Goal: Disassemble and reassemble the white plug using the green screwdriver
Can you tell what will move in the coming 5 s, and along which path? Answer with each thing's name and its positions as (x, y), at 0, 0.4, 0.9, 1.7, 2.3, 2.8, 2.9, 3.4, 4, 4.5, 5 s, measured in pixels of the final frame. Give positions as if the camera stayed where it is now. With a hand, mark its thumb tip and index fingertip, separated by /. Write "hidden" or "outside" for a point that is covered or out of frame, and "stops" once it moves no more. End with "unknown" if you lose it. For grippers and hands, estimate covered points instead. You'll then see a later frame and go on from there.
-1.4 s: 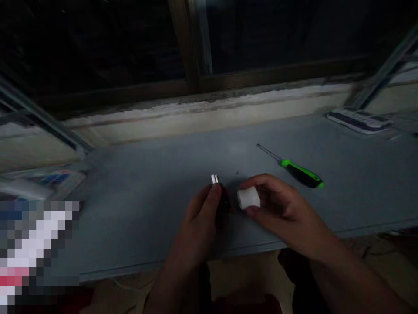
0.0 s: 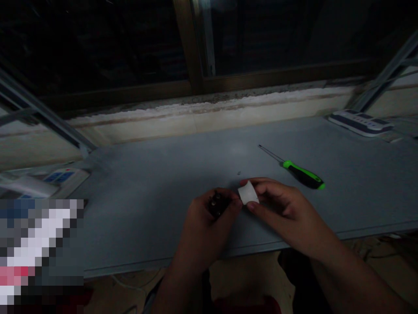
white plastic socket housing: (248, 194) (248, 193) (250, 187) (247, 195) (246, 195) (247, 190) (246, 193) (244, 205) (246, 205) stops
black two-prong plug base: (219, 205) (217, 204) (201, 197) (211, 207) (214, 209) (212, 207) (213, 207) (230, 212) (231, 209) (234, 209) (236, 208)
green and black screwdriver: (297, 171) (297, 171) (297, 171) (297, 171) (297, 171) (297, 171) (297, 171) (297, 169) (311, 160) (253, 177) (251, 179)
left hand: (240, 202)/(240, 203) (238, 201)/(238, 201) (224, 187)/(220, 189) (239, 204)/(227, 208) (237, 205)/(228, 211) (235, 201)/(226, 207) (238, 205)/(225, 207) (242, 213)/(239, 211) (251, 212)/(240, 212) (251, 214)/(242, 213) (252, 213)/(244, 213)
right hand: (248, 204)/(244, 203) (248, 204)/(244, 206) (249, 196)/(249, 195) (247, 206)/(243, 202) (245, 204)/(241, 201) (248, 198)/(247, 199) (249, 196)/(248, 204) (285, 173)/(285, 160) (299, 164)/(298, 156) (229, 159)/(255, 183) (223, 168)/(248, 191)

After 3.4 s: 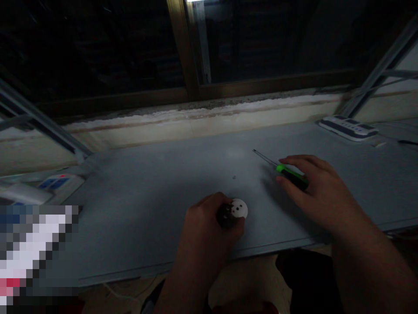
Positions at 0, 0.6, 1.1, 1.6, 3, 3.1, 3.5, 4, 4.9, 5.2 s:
white plastic socket housing: (239, 209) (241, 210) (241, 211) (242, 211) (242, 208) (242, 208) (241, 208) (241, 207) (205, 187) (207, 188)
black two-prong plug base: (225, 216) (227, 214) (229, 213) (231, 213) (231, 214) (232, 214) (231, 216) (231, 215) (187, 199) (187, 198)
green and black screwdriver: (288, 174) (299, 166) (244, 183) (243, 185) (275, 181) (277, 181) (278, 179) (277, 177) (278, 210) (274, 208)
left hand: (237, 217)/(234, 215) (246, 216)/(235, 217) (246, 219)/(237, 218) (247, 218)/(239, 217) (244, 214)/(245, 208) (244, 214)/(246, 207) (244, 213)/(247, 207) (245, 213)/(246, 202) (196, 184)/(202, 182) (197, 184)/(201, 184)
right hand: (278, 178)/(278, 165) (289, 169)/(288, 162) (223, 166)/(248, 189) (217, 174)/(241, 196) unknown

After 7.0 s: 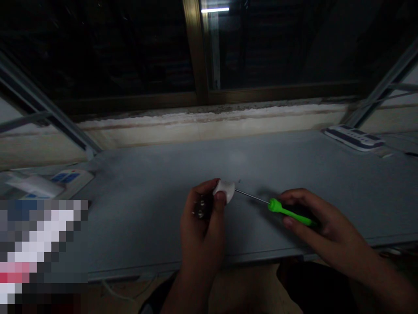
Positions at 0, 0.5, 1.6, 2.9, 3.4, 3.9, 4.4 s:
white plastic socket housing: (225, 190) (225, 191) (227, 192) (260, 217) (261, 219) (262, 217) (250, 206)
black two-prong plug base: (203, 207) (203, 207) (205, 207) (260, 228) (260, 229) (259, 228) (224, 206)
green and black screwdriver: (281, 209) (279, 211) (285, 214) (286, 189) (285, 185) (302, 177) (286, 192)
left hand: (221, 192)/(218, 185) (221, 192)/(217, 186) (222, 193)/(217, 185) (256, 230)/(259, 194) (257, 229)/(263, 194) (259, 226)/(268, 209) (241, 198)/(240, 194)
right hand: (283, 219)/(280, 204) (283, 223)/(274, 206) (286, 221)/(282, 211) (270, 197)/(268, 198) (270, 193)/(269, 196) (294, 173)/(289, 187) (264, 206)/(266, 204)

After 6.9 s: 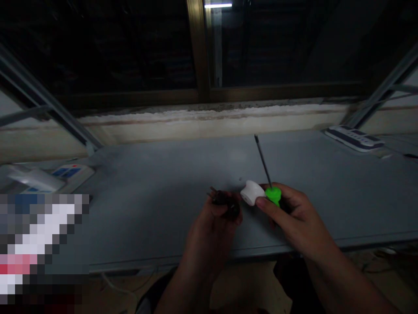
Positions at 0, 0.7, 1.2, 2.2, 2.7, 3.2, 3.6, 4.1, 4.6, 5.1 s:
white plastic socket housing: (251, 194) (259, 190) (258, 187) (258, 187) (258, 187) (258, 187) (258, 187) (258, 187) (259, 189) (258, 183)
black two-prong plug base: (225, 203) (191, 193) (193, 192) (204, 197) (218, 206) (223, 209) (223, 212) (222, 211) (226, 208) (226, 203)
green and black screwdriver: (273, 195) (283, 188) (285, 187) (284, 192) stops
small metal screw: (225, 207) (225, 207) (225, 207) (234, 204) (239, 202) (238, 208) hidden hidden hidden hidden
left hand: (226, 204)/(225, 198) (200, 193)/(194, 186) (201, 196)/(194, 184) (201, 202)/(204, 189) (229, 215)/(225, 198) (232, 219)/(228, 201) (234, 222)/(229, 204) (235, 221)/(230, 201) (238, 218)/(231, 202) (233, 209)/(229, 196)
right hand: (255, 199)/(254, 202) (271, 190)/(275, 185) (282, 192)/(283, 183) (232, 205)/(228, 208) (236, 209)/(235, 204) (237, 209)/(235, 209) (237, 210)/(234, 211) (239, 211)/(235, 211) (266, 194)/(260, 188) (259, 191)/(259, 189)

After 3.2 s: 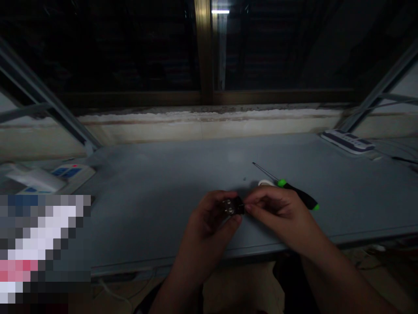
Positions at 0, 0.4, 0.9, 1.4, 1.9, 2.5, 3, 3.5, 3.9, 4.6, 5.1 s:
white plastic socket housing: (266, 184) (266, 184) (266, 184) (266, 187) (264, 182) (258, 190) (258, 192) (260, 193) stops
black two-prong plug base: (233, 207) (234, 210) (232, 209) (236, 206) (235, 200) (241, 203) (243, 204) (245, 203) (246, 205) stops
left hand: (242, 216)/(237, 199) (245, 219)/(239, 202) (245, 218)/(239, 199) (248, 214)/(240, 200) (243, 206)/(238, 194) (255, 212)/(246, 192) (257, 214)/(249, 194) stops
right hand: (246, 207)/(244, 207) (246, 208)/(243, 209) (248, 208)/(244, 209) (273, 192)/(267, 186) (265, 190)/(265, 187) (262, 197)/(264, 198) (262, 199)/(263, 197) (263, 201)/(264, 197) (262, 204)/(266, 201) (264, 204)/(266, 201) (265, 205)/(268, 205)

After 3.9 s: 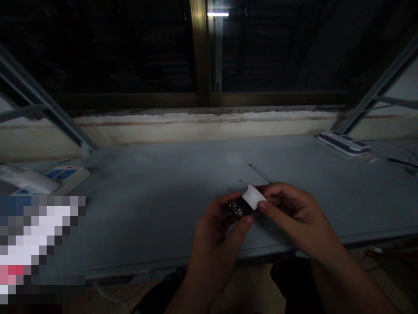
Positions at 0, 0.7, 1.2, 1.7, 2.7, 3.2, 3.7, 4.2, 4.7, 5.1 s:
white plastic socket housing: (253, 197) (254, 196) (254, 199) (254, 200) (232, 205) (220, 209) (227, 215) (239, 215) (240, 212) (244, 216)
black two-prong plug base: (240, 208) (241, 208) (239, 210) (239, 208) (211, 204) (204, 198) (207, 202) (217, 205) (217, 204) (224, 213)
green and black screwdriver: (266, 176) (266, 176) (266, 176) (266, 176) (266, 176) (289, 188) (320, 211) (320, 215) (317, 219) (315, 216)
left hand: (252, 218)/(243, 198) (252, 218)/(242, 198) (252, 219)/(244, 197) (250, 218)/(243, 194) (223, 202)/(223, 196) (216, 200)/(218, 205) (219, 203)/(222, 204) (232, 203)/(228, 205) (232, 201)/(229, 202) (240, 207)/(240, 210)
right hand: (256, 207)/(260, 204) (257, 207)/(260, 204) (259, 208)/(261, 208) (258, 213)/(256, 207) (244, 239)/(234, 206) (285, 190)/(283, 185) (324, 220)/(321, 209) (318, 223)/(314, 215) (318, 224)/(311, 217) (312, 231)/(309, 221)

